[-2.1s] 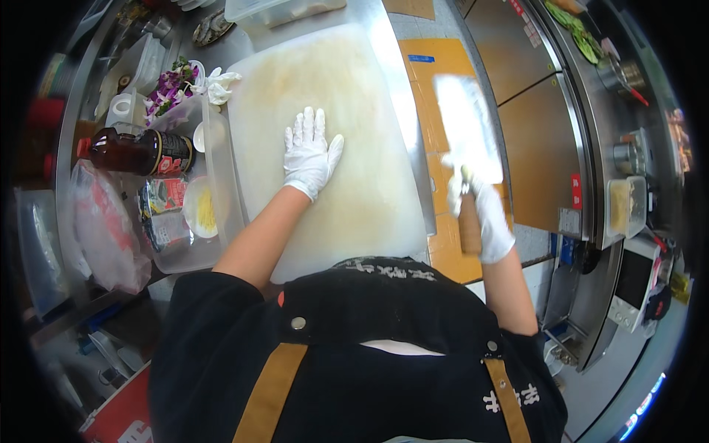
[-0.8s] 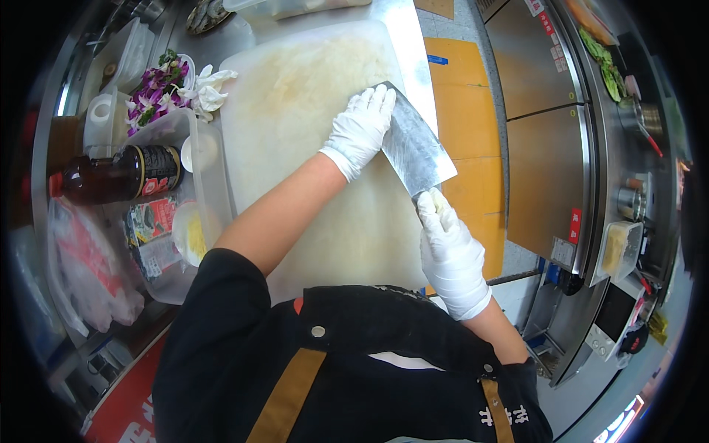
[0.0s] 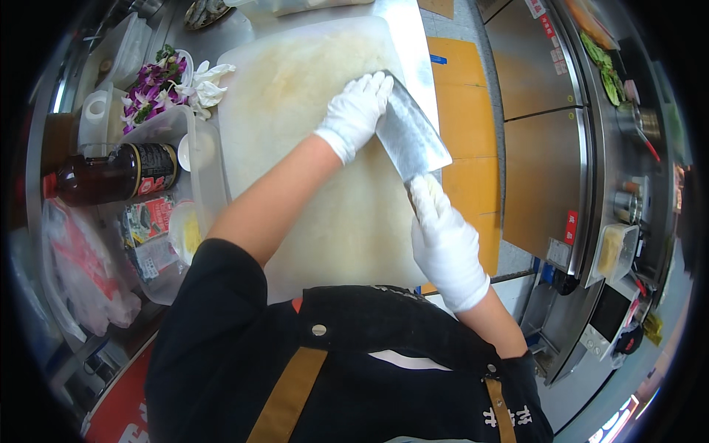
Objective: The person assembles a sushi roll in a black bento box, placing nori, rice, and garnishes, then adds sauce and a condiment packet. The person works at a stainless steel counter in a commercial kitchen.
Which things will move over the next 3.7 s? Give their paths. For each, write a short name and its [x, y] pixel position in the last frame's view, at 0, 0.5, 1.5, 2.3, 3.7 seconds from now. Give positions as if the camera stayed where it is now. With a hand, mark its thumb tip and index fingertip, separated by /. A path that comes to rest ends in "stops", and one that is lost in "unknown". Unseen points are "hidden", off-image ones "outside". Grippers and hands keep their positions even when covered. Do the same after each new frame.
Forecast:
cleaver with wooden handle: [413, 138] [404, 124] [397, 116] [408, 64] [444, 265]
left hand: [373, 105]/[389, 77] [370, 95]/[385, 71] [364, 84]/[385, 61] [375, 65]/[381, 28] [350, 170]/[336, 134]
right hand: [427, 213]/[415, 180] [421, 200]/[409, 167] [410, 188]/[402, 155] [429, 132]/[426, 105] [427, 277]/[443, 251]

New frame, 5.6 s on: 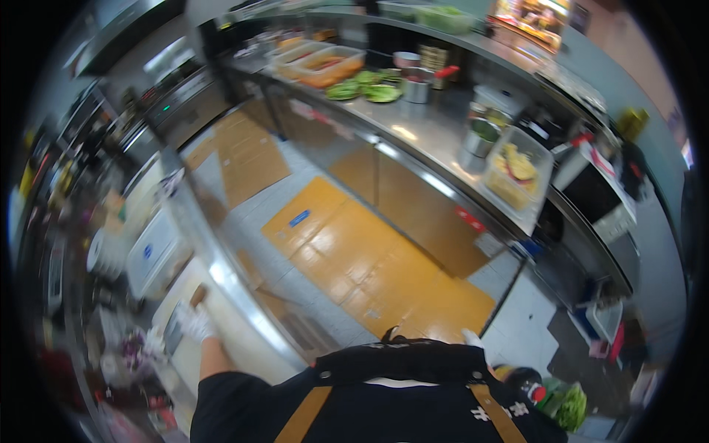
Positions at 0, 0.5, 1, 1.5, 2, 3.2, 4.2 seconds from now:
white paper order ticket: hidden [538, 129] [538, 129] [540, 141] [506, 92] [433, 116] [433, 116]
black rectangular tray: hidden hidden hidden [375, 57] [375, 57] [363, 64] [344, 112]
left hand: [198, 307]/[183, 302] [276, 232]/[265, 215] [357, 175]/[353, 162] [370, 144]/[368, 136] [385, 101]/[385, 98] [369, 65]/[364, 66] [326, 122]/[328, 121]
right hand: [462, 334]/[457, 334] [461, 194]/[458, 185] [553, 158]/[553, 157] [551, 146]/[558, 149] [524, 108]/[531, 109] [449, 152]/[451, 147] [429, 137]/[428, 134]

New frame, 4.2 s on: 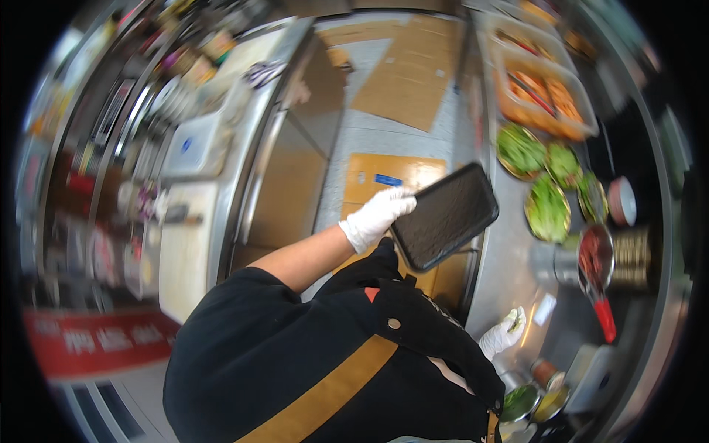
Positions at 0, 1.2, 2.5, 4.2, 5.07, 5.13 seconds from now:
black rectangular tray: [445, 216] [175, 251] [179, 256] [195, 262] stops
clear container lid with blue label: [189, 145] [189, 145] [231, 88] [217, 88] stops
silver-skinned fish piece: hidden hidden hidden [160, 219] [170, 263] [170, 263]
silver-skinned fish piece: hidden hidden hidden [158, 218] [157, 239] [156, 239]
left hand: [412, 202]/[423, 197] [189, 261]/[175, 260] [182, 265]/[184, 271] [195, 288]/[192, 289] [197, 279]/[193, 279] [193, 280]/[190, 281]
right hand: [511, 314]/[518, 309] [237, 126]/[239, 126] [254, 80]/[258, 80] [161, 216]/[160, 214] [162, 246]/[162, 239] [165, 248]/[161, 240]

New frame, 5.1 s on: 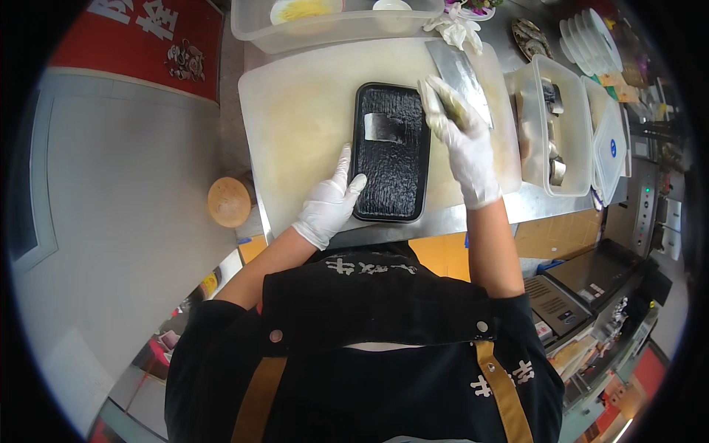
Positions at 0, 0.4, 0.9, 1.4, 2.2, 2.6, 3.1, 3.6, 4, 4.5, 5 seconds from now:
silver-skinned fish piece: [385, 127] [394, 132] [389, 134] [381, 132] [370, 130] stops
silver-skinned fish piece: [449, 106] [402, 163] [402, 160] [390, 156] [399, 153] stops
purple orchid flower: hidden hidden hidden hidden hidden [379, 84] [373, 95] [375, 101] [375, 101] [376, 98] [378, 96]
left hand: [362, 175]/[342, 142] [377, 140]/[395, 116] [369, 146]/[390, 121] [369, 132]/[355, 99] [329, 123]/[311, 95] [330, 122]/[314, 94] [328, 123]/[317, 95] [324, 126]/[312, 99] [325, 124]/[312, 99] [327, 115]/[321, 95] [345, 98]/[340, 92]
right hand: [425, 125]/[429, 90] [406, 181]/[406, 148] [398, 172]/[406, 137] [382, 151]/[388, 112] [470, 8]/[469, 13] [383, 107]/[384, 93] [375, 98]/[382, 94] outside outside [358, 97]/[353, 86] [388, 105]/[382, 94]

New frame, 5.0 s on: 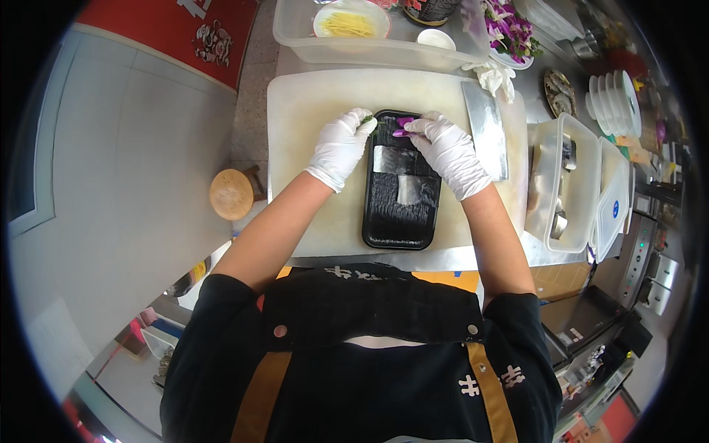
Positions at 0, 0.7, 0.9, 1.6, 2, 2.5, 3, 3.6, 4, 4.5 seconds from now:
purple orchid flower: [405, 127] [405, 122] [399, 123] [390, 122] [402, 131] stops
green parsley sprig: [367, 121] [393, 136] [389, 136] [388, 142] stops
bunch of ginger strips: hidden hidden hidden hidden hidden hidden [343, 27] [437, 62] [428, 141] [424, 141]
left hand: [373, 124]/[368, 115] [388, 138]/[403, 112] [388, 142]/[401, 107] [381, 140]/[378, 135] [379, 155]/[378, 131] [334, 149]/[317, 118] [337, 149]/[318, 118] [332, 146]/[316, 116] stops
right hand: [414, 139]/[410, 126] [406, 134]/[400, 125] [409, 135]/[400, 127] [397, 142]/[396, 133] [400, 145]/[395, 119] [351, 27]/[351, 24] [345, 34]/[340, 30] [426, 65]/[420, 63] [427, 144]/[433, 144] [426, 139]/[429, 135]

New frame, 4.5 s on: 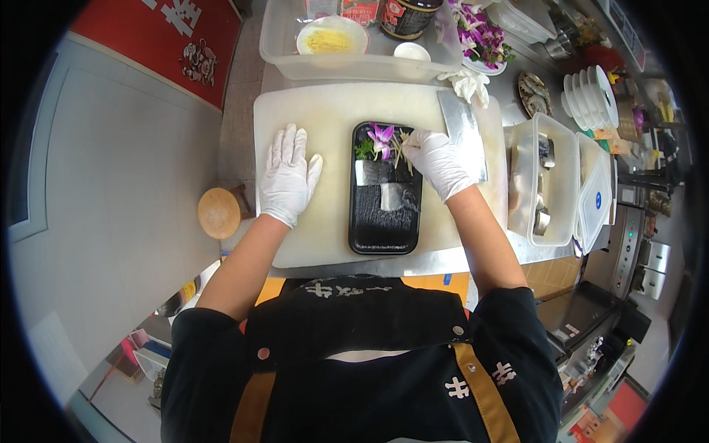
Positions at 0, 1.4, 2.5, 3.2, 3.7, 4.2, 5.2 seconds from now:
small white sauce dish: [411, 53] [399, 230] [399, 231] [399, 231] [399, 231] [399, 231] hidden
red and green condiment packet: [360, 10] [360, 10] [360, 10] [360, 10] [344, 2] outside [288, 191]
left hand: [316, 158]/[299, 130] [315, 160]/[303, 133] [325, 167]/[309, 138] [325, 166]/[310, 137] [324, 167]/[308, 137] [324, 166]/[310, 137] [266, 178]/[289, 164]
right hand: [406, 148]/[408, 145] [410, 227]/[418, 224] outside outside outside outside [315, 209]/[319, 191]

